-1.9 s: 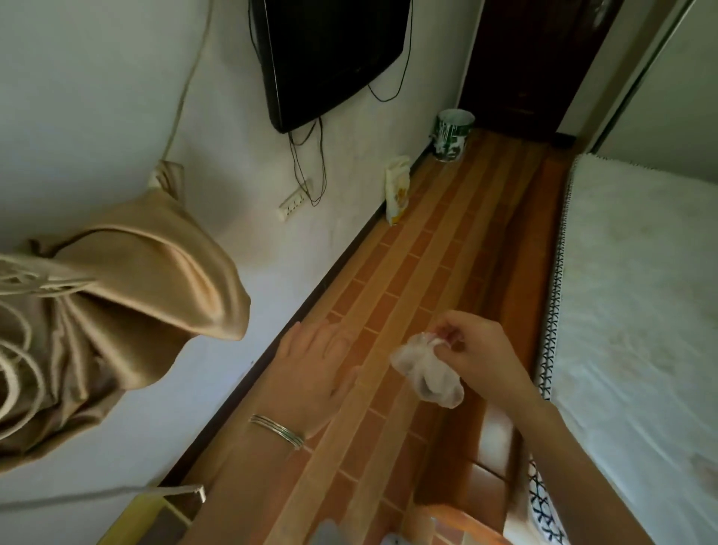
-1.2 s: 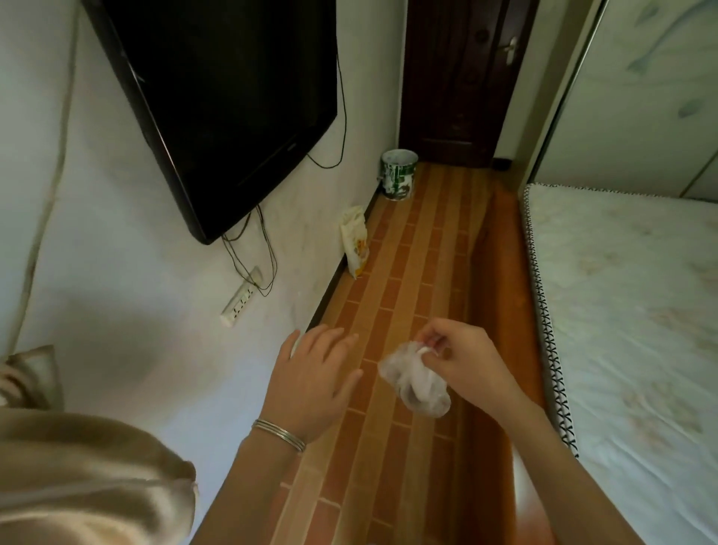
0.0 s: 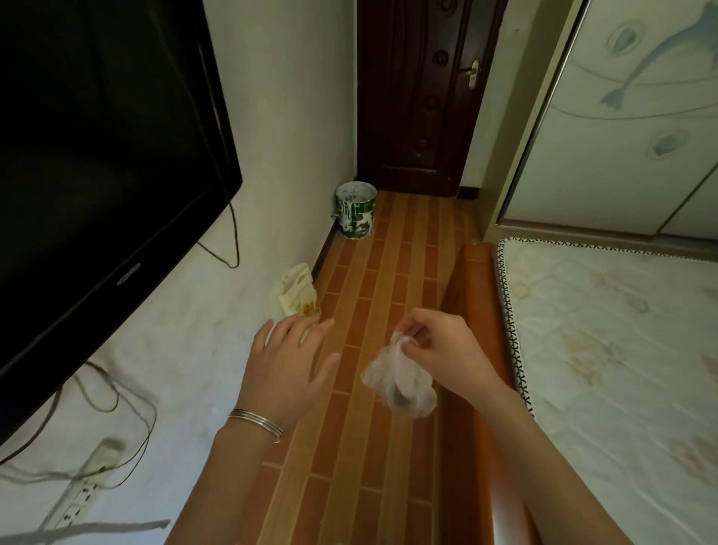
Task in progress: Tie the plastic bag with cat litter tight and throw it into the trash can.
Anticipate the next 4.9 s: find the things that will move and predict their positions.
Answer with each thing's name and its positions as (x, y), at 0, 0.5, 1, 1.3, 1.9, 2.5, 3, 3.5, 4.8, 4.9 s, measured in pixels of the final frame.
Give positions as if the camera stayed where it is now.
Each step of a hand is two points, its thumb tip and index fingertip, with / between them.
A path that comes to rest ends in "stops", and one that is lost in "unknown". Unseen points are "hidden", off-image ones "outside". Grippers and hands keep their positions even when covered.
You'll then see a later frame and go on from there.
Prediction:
small translucent plastic bag of used litter: (399, 380) (385, 247) (388, 211) (395, 167) (390, 145) (376, 124) (372, 118) (364, 139) (362, 166) (362, 166)
left hand: (334, 351)/(328, 328) (345, 224)/(343, 217) (353, 179)/(351, 177) (368, 148)/(363, 148) (368, 124)/(365, 127) (359, 106)/(357, 107) (363, 106)/(360, 107) (358, 128)/(355, 132) (355, 95)/(351, 93) (356, 93)/(352, 91)
right hand: (402, 343)/(393, 336) (389, 221)/(383, 215) (390, 176)/(386, 173) (397, 145)/(394, 142) (391, 120)/(388, 119) (379, 105)/(377, 104) (374, 103)/(372, 102) (365, 123)/(364, 122) (361, 91)/(358, 87) (362, 91)/(359, 87)

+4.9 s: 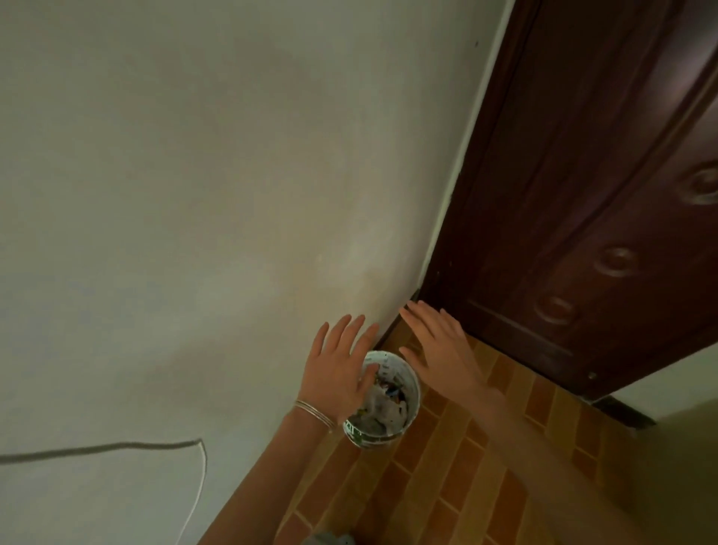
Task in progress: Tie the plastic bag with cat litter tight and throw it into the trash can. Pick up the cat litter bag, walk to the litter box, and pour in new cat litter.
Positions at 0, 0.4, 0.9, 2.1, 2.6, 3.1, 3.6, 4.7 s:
left hand: (374, 362)/(371, 329) (352, 434)/(338, 401) outside outside outside outside outside unknown
right hand: (401, 344)/(405, 309) (375, 403)/(367, 364) outside outside outside outside outside unknown

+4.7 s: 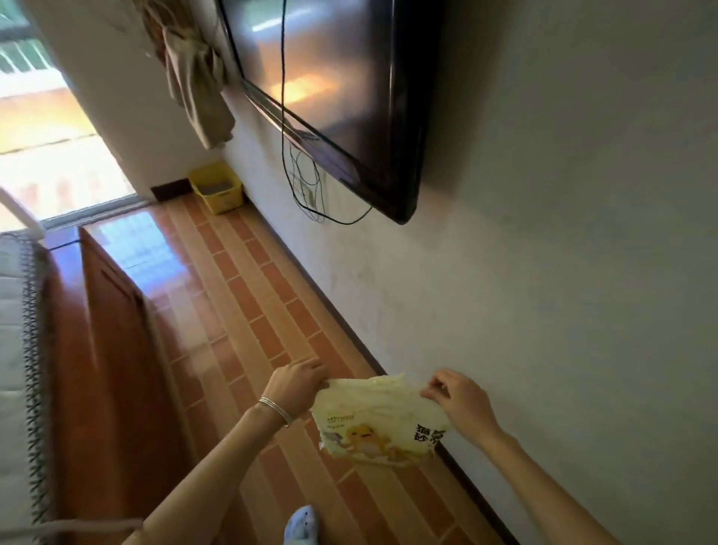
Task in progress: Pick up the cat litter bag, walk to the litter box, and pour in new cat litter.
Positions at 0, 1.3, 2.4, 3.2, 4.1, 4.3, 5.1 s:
yellow and white cat litter bag: (377, 420) (169, 291) (121, 178) (110, 135) (95, 111) (97, 112) (116, 119)
left hand: (324, 383)/(319, 384) (89, 252)/(83, 251) (64, 135)/(66, 139) (66, 99)/(68, 103) (64, 77)/(65, 81) (69, 80)/(70, 84) (104, 92)/(107, 95)
right hand: (419, 391)/(434, 398) (175, 237)/(181, 234) (122, 133)/(127, 133) (112, 103)/(117, 103) (96, 82)/(98, 82) (97, 87)/(99, 86) (112, 102)/(111, 100)

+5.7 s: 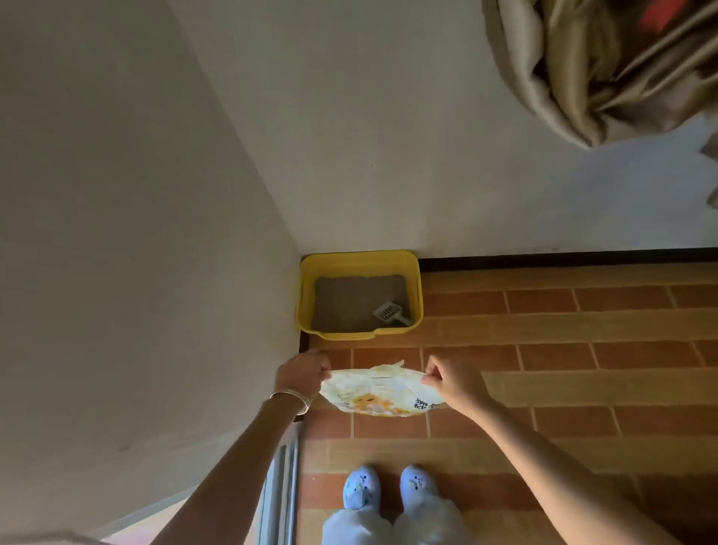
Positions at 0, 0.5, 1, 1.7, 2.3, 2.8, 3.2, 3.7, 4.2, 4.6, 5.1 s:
yellow and white cat litter bag: (380, 392) (375, 370) (376, 364) (375, 355) (378, 333) (380, 328) (376, 336) (363, 346) stops
left hand: (327, 366)/(328, 371) (335, 344)/(337, 342) (347, 353)/(335, 342) (361, 406)/(347, 388) (360, 394)/(349, 371) (369, 389)/(355, 367) (370, 392)/(361, 373) (360, 394)/(355, 383) (359, 382)/(356, 375) (352, 381)/(348, 371) (350, 380)/(345, 372)
right hand: (421, 377)/(429, 377) (401, 348)/(405, 346) (408, 384)/(415, 356) (393, 420)/(400, 394) (388, 400)/(394, 372) (401, 380)/(398, 368) (410, 377)/(402, 368) (398, 377)/(393, 373) (396, 372)/(396, 368) (388, 371)/(389, 366) (387, 372)/(388, 367)

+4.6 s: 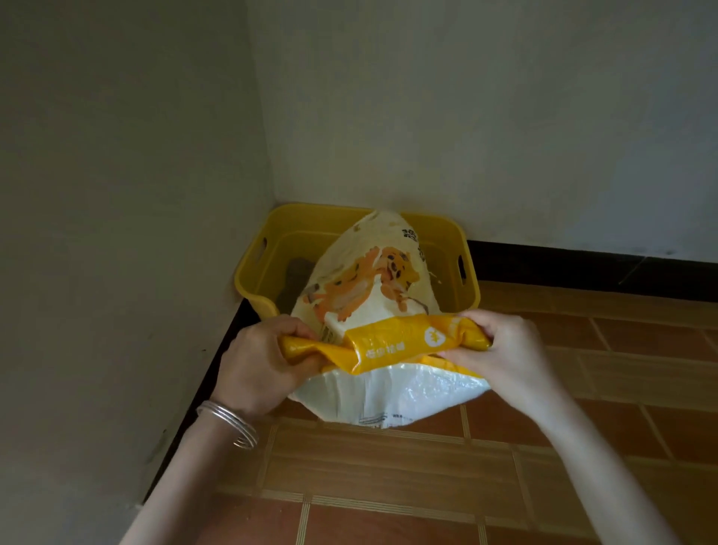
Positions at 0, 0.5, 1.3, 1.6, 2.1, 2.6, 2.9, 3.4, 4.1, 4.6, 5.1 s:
yellow and white cat litter bag: (374, 312) (370, 315) (365, 344) (351, 354) (346, 368) (346, 385) (346, 385) (345, 362) (350, 340) (352, 327) (348, 352)
left hand: (330, 361)/(321, 346) (323, 355)/(315, 342) (317, 407)/(311, 393) (303, 458)/(309, 431) (302, 524)/(312, 449) (303, 384)/(292, 345) (318, 274)/(317, 246) (332, 262)/(332, 258) (316, 237)/(320, 228) (302, 224)/(307, 221) (292, 250)/(290, 248)
right hand: (431, 353)/(435, 338) (427, 351)/(432, 338) (437, 410)/(442, 402) (416, 461)/(414, 453) (408, 506)/(396, 458) (408, 424)/(404, 384) (407, 272)/(394, 251) (376, 274)/(368, 268) (399, 252)/(398, 252) (402, 223)/(398, 233) (398, 242)/(390, 254)

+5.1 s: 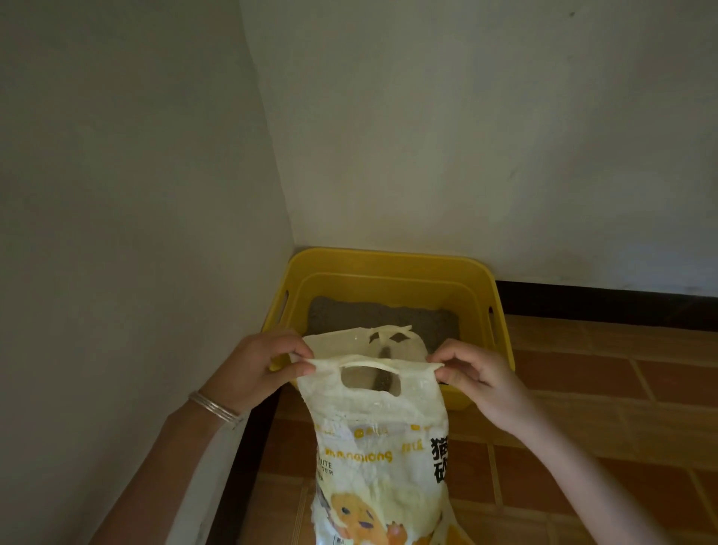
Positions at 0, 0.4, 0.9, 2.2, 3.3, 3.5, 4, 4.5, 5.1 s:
yellow and white cat litter bag: (378, 455) (378, 481) (380, 529) outside outside hidden hidden hidden hidden
left hand: (318, 367)/(316, 356) (303, 392)/(302, 368) (278, 454)/(288, 441) (315, 483)/(299, 489) unknown
right hand: (431, 366)/(422, 369) (425, 413)/(409, 401) (447, 428)/(443, 430) (511, 491)/(575, 486) unknown

